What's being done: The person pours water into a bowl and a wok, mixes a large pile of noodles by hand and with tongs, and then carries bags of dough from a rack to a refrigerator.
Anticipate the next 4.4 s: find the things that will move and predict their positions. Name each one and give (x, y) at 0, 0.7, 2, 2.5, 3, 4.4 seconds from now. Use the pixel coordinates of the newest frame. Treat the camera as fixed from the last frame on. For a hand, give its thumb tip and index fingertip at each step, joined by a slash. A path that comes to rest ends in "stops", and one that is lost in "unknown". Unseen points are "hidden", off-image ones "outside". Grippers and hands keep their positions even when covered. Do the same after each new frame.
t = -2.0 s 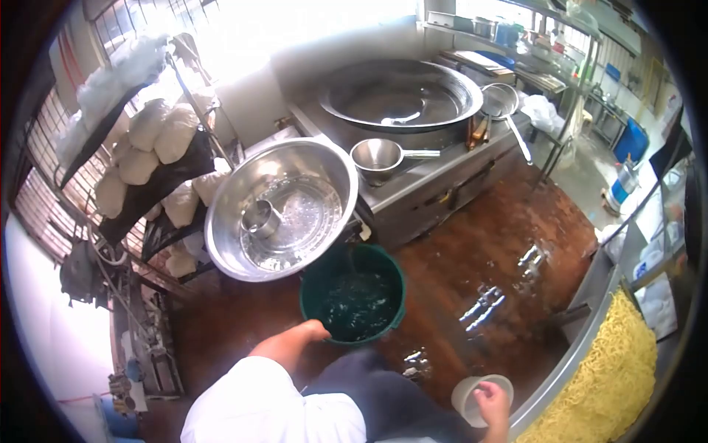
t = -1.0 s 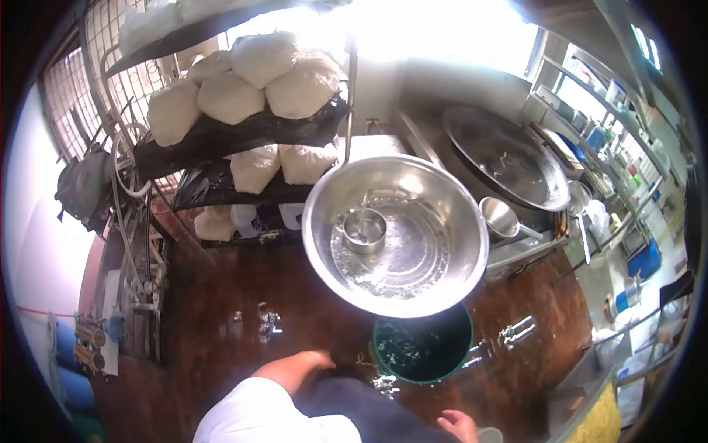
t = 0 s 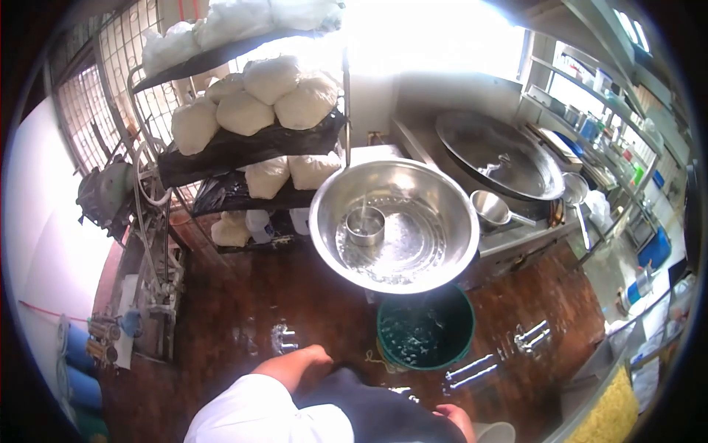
small steel saucepan: (490, 209) (490, 209) (490, 209) (488, 211) (517, 202) (470, 319)
left hand: (332, 362)/(323, 358) (313, 376)/(305, 374) (344, 338)/(341, 342) (389, 388)/(381, 396) (421, 391)/(418, 398) (461, 334)/(454, 329)
right hand: (433, 412)/(438, 406) (447, 420)/(447, 422) (485, 337)/(485, 336) (512, 227)/(514, 217) (535, 236)/(531, 234) (511, 309)/(500, 314)

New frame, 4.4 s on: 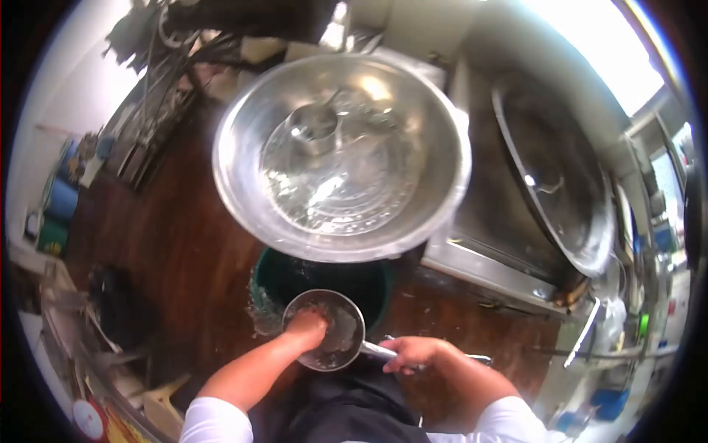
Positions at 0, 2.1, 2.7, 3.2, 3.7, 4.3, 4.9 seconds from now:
small steel saucepan: (329, 330) hidden (503, 223) stops

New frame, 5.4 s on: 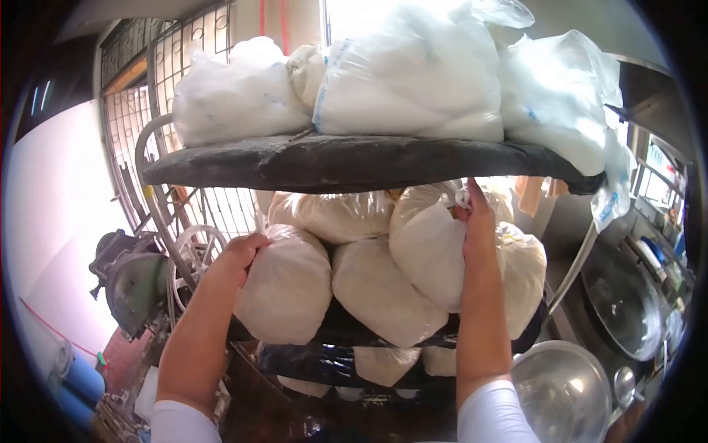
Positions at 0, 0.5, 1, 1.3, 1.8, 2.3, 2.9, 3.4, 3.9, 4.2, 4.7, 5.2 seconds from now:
white bag of dough: (284, 287) (290, 285) (210, 422) outside hidden hidden hidden hidden hidden (66, 385) (89, 330) (106, 296)
white bag of dough: (431, 246) (430, 246) (439, 254) (346, 366) outside hidden hidden hidden (63, 371) (83, 355) (117, 340) (137, 302)
left hand: (269, 235)/(273, 242) (274, 229)/(278, 232) (148, 397)/(155, 394) unknown
right hand: (471, 179)/(460, 184) (470, 177)/(457, 183) (512, 194)/(497, 194) (416, 321)/(393, 317) (112, 435)/outside unknown

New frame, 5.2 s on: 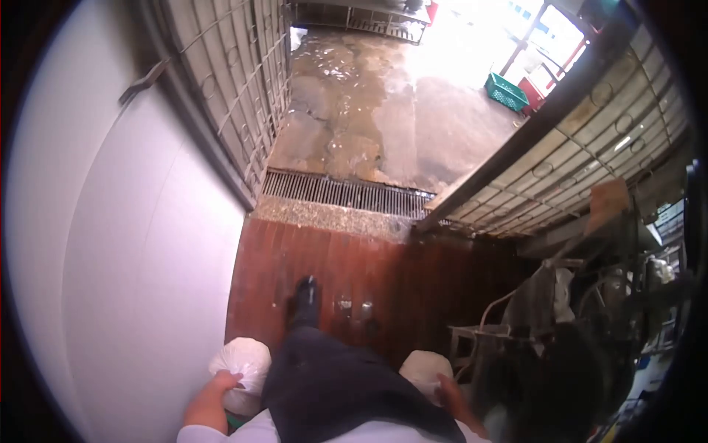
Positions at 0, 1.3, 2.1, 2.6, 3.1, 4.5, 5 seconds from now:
white bag of dough: (241, 373) (310, 112) (327, 68) (310, 51) (270, 46) (126, 40) (114, 47)
white bag of dough: (427, 375) (417, 112) (365, 32) (312, 19) (269, 12) hidden hidden
glass refrigerator door: hidden hidden (138, 62) (138, 62) (138, 62) (138, 62) (106, 47)
left hand: (242, 374)/(230, 376) (316, 99)/(307, 107) (329, 58)/(326, 62) (306, 44)/(306, 48) (268, 38)/(268, 42) (121, 32)/(117, 34) (107, 40)/(104, 41)
right hand: (440, 373)/(436, 381) (412, 110)/(416, 117) (369, 30)/(369, 31) (315, 17)/(315, 19) (272, 12)/(269, 14) (157, 58)/(157, 59) (145, 67)/(146, 69)

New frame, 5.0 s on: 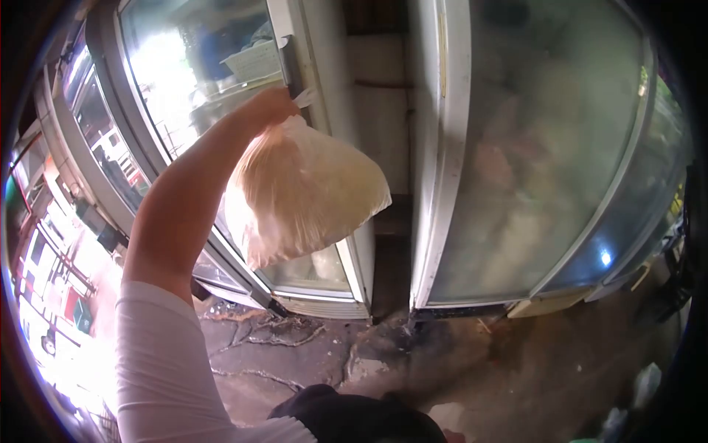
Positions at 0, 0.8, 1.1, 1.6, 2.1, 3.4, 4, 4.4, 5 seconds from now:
white bag of dough: (306, 190) (283, 403) (325, 396) (301, 281) (286, 243) (274, 235) (280, 237) (284, 241) (284, 241)
white bag of dough: hidden (444, 401) (440, 394) (409, 373) (374, 345) (323, 241) (322, 242) (327, 239) (327, 239)
glass refrigerator door: (243, 122) (160, 243) (160, 243) (160, 243) (160, 243) (160, 243) (160, 243) (163, 277) (148, 245)
left hand: (292, 123)/(295, 109) (289, 395)/(280, 393) (317, 383)/(310, 386) (295, 256)/(291, 257) (280, 221)/(279, 219) (263, 244)/(256, 253) (261, 244)/(266, 257) (175, 356)/(174, 356) (117, 311)/(128, 312)
right hand: (445, 429)/(443, 430) (440, 399)/(444, 405) (431, 395)/(441, 396) (431, 400)/(440, 405) (350, 345)/(369, 348) (302, 216)/(311, 210) (299, 230)/(314, 211) (334, 312)/(345, 299) (403, 352)/(416, 349)

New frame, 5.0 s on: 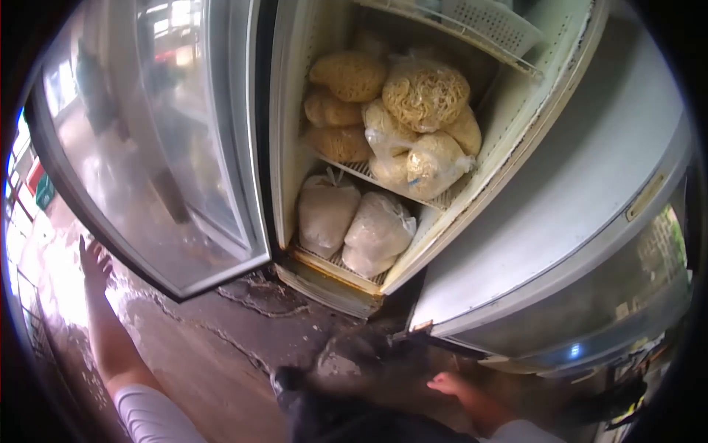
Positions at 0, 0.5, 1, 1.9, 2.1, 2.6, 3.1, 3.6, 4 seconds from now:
glass refrigerator door: (155, 150) (141, 135) (204, 162) (413, 134) (410, 119) (410, 119) hidden hidden hidden
left hand: (79, 234)/(94, 234) (71, 258)/(85, 256) (244, 420)/(247, 423) outside (160, 422)/(166, 425) (97, 396)/(101, 402) (72, 345)/(76, 350) (48, 233)/(49, 238) unknown
right hand: (426, 383)/(433, 381) (369, 376)/(376, 378) (338, 403)/(333, 366) (437, 253)/(436, 272) (330, 334)/(336, 347) (152, 269)/(158, 271) (73, 249)/(78, 249) (77, 187)/(81, 191) unknown

